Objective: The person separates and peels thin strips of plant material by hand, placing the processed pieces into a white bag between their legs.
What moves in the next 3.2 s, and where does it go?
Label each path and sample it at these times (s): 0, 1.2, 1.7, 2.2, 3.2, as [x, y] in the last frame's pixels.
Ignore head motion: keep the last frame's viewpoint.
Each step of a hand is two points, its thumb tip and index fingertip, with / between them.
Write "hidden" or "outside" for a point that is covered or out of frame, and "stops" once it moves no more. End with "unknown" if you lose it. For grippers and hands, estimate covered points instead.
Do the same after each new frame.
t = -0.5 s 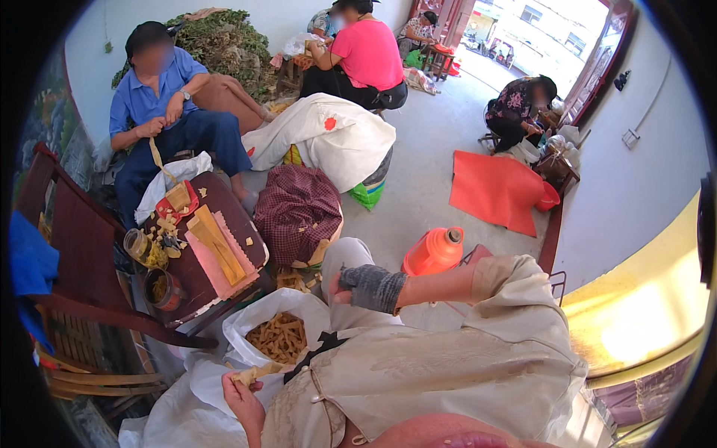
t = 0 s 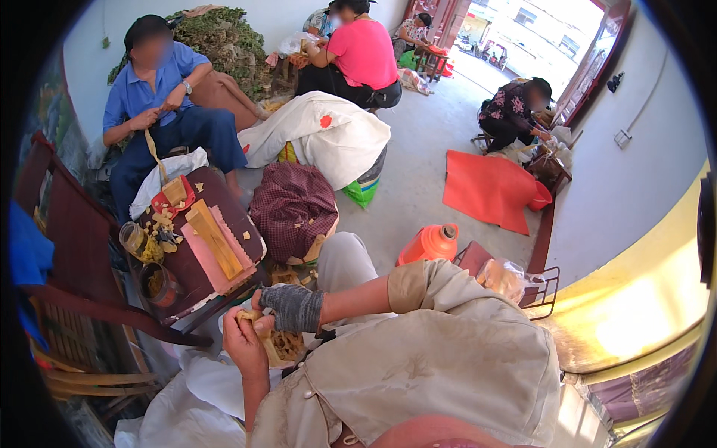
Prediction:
thin tan plant strip: [250, 317] [238, 299] [237, 308] [235, 293] [233, 269]
left hand: [244, 319]/[242, 310] [245, 305]/[240, 300] [227, 320]/[221, 317] [257, 326]/[253, 317] [222, 275]/[224, 272]
right hand: [260, 327]/[262, 309] [241, 295]/[245, 293] [252, 296]/[258, 293] [259, 325]/[269, 325] [249, 268]/[248, 262]

